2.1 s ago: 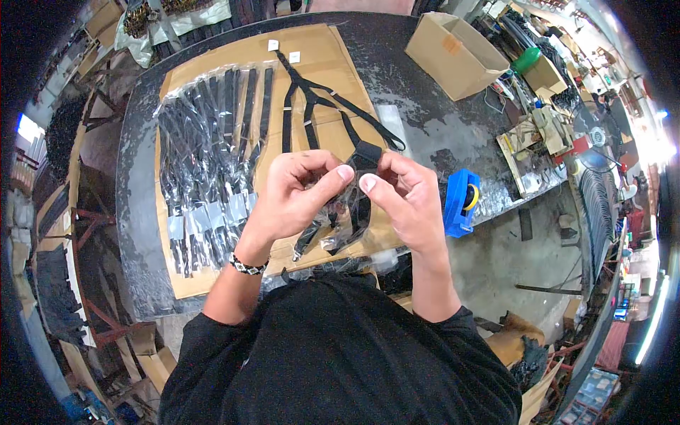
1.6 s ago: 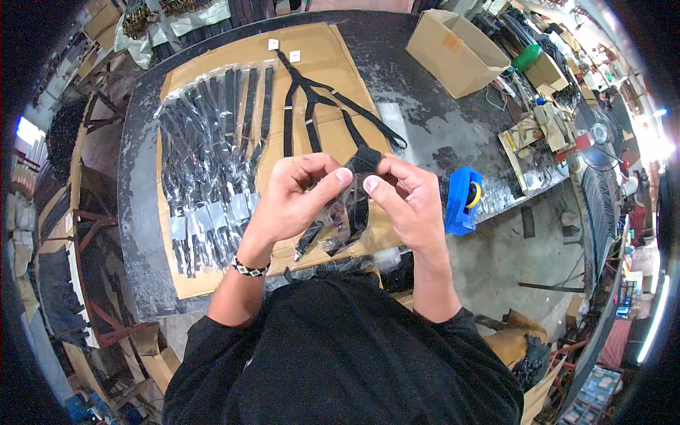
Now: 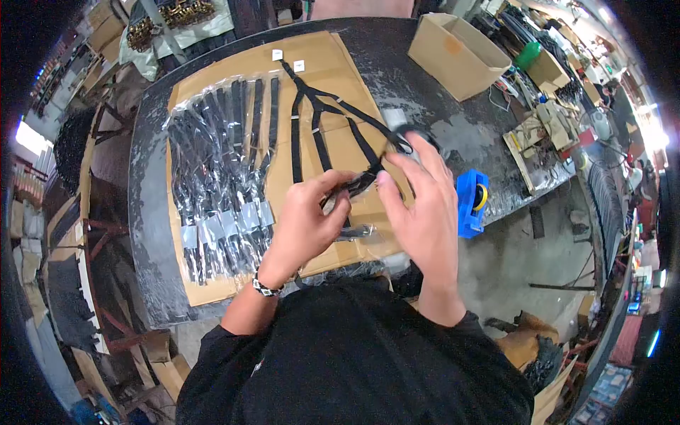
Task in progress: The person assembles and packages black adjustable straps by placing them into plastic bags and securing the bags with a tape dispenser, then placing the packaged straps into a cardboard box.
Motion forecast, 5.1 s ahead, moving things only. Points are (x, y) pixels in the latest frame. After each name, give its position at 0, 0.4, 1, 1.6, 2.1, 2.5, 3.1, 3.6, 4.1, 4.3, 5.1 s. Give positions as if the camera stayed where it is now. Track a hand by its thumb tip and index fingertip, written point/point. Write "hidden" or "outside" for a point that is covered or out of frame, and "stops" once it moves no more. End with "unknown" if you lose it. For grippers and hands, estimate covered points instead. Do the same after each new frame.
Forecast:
black suspenders in clear plastic sleeves: (356, 188) (344, 194) (352, 191) (350, 192) (349, 195) (349, 196) (342, 191) (341, 171) (328, 175) (331, 176) (327, 185)
left hand: (345, 198)/(350, 180) (329, 181)/(336, 162) (336, 176)/(339, 163) (340, 180)/(343, 168) (340, 181)/(342, 169) (345, 183)/(342, 177) (333, 174)/(335, 160) (333, 153)/(324, 133) (310, 160)/(315, 145) (319, 162)/(323, 153) (327, 168)/(311, 168)
right hand: (390, 176)/(397, 152) (386, 173)/(381, 159) (367, 182)/(371, 172) (369, 179)/(376, 164) (361, 183)/(366, 175) (358, 180)/(363, 171) (363, 178)/(357, 165) (346, 153)/(357, 145) (342, 162)/(354, 154) (341, 170)/(355, 158) (331, 171)/(347, 167)

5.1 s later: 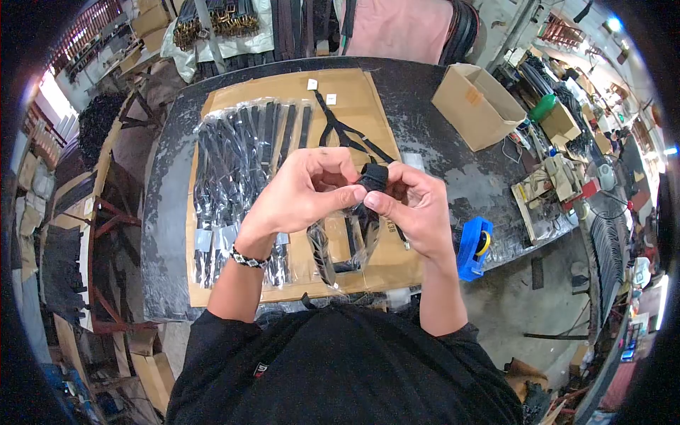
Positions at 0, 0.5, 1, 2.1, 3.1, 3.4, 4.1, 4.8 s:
black suspenders in clear plastic sleeves: (362, 209) (360, 207) (355, 211) (372, 173) (375, 191) (382, 180) (349, 185) (335, 185)
left hand: (365, 195)/(351, 193) (355, 194)/(351, 192) (353, 201)/(345, 197) (368, 156)/(367, 138) (376, 179)/(379, 174) (374, 176)/(373, 175) (328, 162)/(327, 158) (310, 164)/(309, 151)
right hand: (367, 198)/(379, 197) (364, 192)/(373, 194) (359, 203)/(369, 200) (376, 137)/(393, 145) (383, 165)/(395, 171) (430, 175)/(424, 166) (485, 265)/(484, 268) (485, 272)/(481, 273)

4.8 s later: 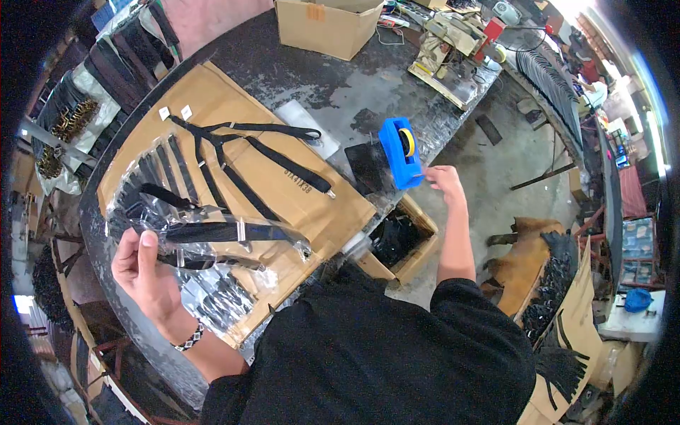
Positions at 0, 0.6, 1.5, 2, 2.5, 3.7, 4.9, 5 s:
black suspenders in clear plastic sleeves: (183, 229) (188, 223) (184, 225) (186, 225) (192, 224) (187, 244) (191, 240) (188, 238)
left hand: (147, 235)/(139, 225) (162, 224)/(157, 220) (185, 218)/(195, 216) (183, 214)/(190, 211) (191, 222)/(192, 213) (183, 250)/(184, 241) (194, 255)/(181, 240) (189, 250)/(177, 238)
right hand: (426, 170)/(424, 173) (418, 181)/(417, 186) (179, 223)/(133, 188) (179, 209)/(142, 187) (188, 206)/(152, 179) (185, 235)/(197, 223) (193, 235)/(211, 224) (192, 235)/(210, 224)

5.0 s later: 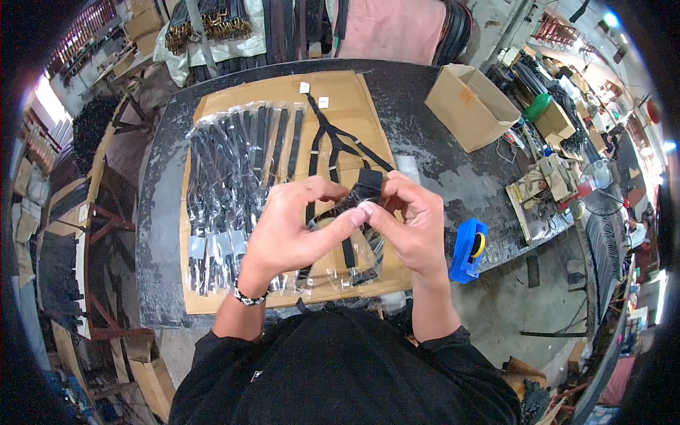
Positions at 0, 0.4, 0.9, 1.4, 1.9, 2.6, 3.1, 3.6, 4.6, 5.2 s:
black suspenders in clear plastic sleeves: (356, 206) (351, 222) (352, 225) (345, 222) (342, 224) (345, 221) (351, 199) (328, 171) (351, 159) (349, 158)
left hand: (355, 215)/(343, 199) (343, 209)/(342, 213) (348, 216)/(340, 216) (339, 208)/(334, 208) (336, 208)/(331, 210) (337, 204)/(337, 196) (364, 165)/(371, 124) (336, 101)/(345, 78) (320, 150)/(312, 152) (312, 243)/(305, 246)
right hand: (364, 207)/(378, 211) (362, 219)/(376, 221) (360, 221)/(373, 222) (350, 214)/(365, 214) (350, 214)/(364, 214) (356, 212)/(368, 212) (372, 221)/(365, 202) (377, 285)/(376, 282) (382, 235)/(384, 228) (379, 257)/(390, 252)

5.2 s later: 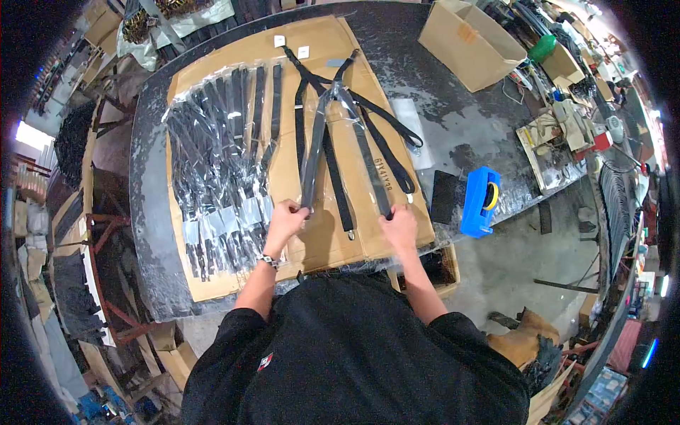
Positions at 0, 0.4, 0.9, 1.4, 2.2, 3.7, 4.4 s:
black suspenders in clear plastic sleeves: (336, 108) (324, 118) (313, 122) (306, 126) (306, 130) (309, 141) (314, 135)
left hand: (306, 209)/(299, 213) (267, 233)/(266, 235) (281, 247)/(282, 247) (279, 243)/(284, 249) (300, 227)/(308, 227) (316, 240)/(326, 234) (319, 239)/(324, 232)
right hand: (382, 216)/(394, 209) (409, 218)/(418, 214) (345, 187)/(349, 169) (300, 155)/(303, 133) (315, 267)/(313, 242) (331, 281)/(328, 272) (334, 240)/(343, 235)

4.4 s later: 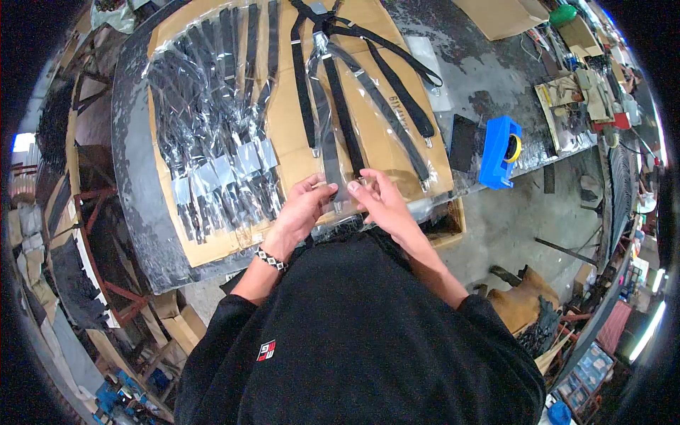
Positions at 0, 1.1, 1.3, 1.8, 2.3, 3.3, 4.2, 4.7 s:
black suspenders in clear plastic sleeves: (324, 66) (324, 65) (324, 64) (322, 64) (323, 63) (323, 61) (334, 58) (344, 56)
left hand: (332, 186)/(337, 178) (326, 182)/(334, 181) (327, 182)/(335, 183) (319, 185)/(324, 183) (314, 184)/(320, 183) (322, 177)/(322, 180) stops
right hand: (352, 187)/(359, 181) (340, 216)/(341, 227) (339, 217)/(341, 228) (395, 190)/(386, 199) (354, 173)/(349, 179) (327, 161)/(330, 169) (528, 180)/(525, 179) (510, 175)/(507, 175)

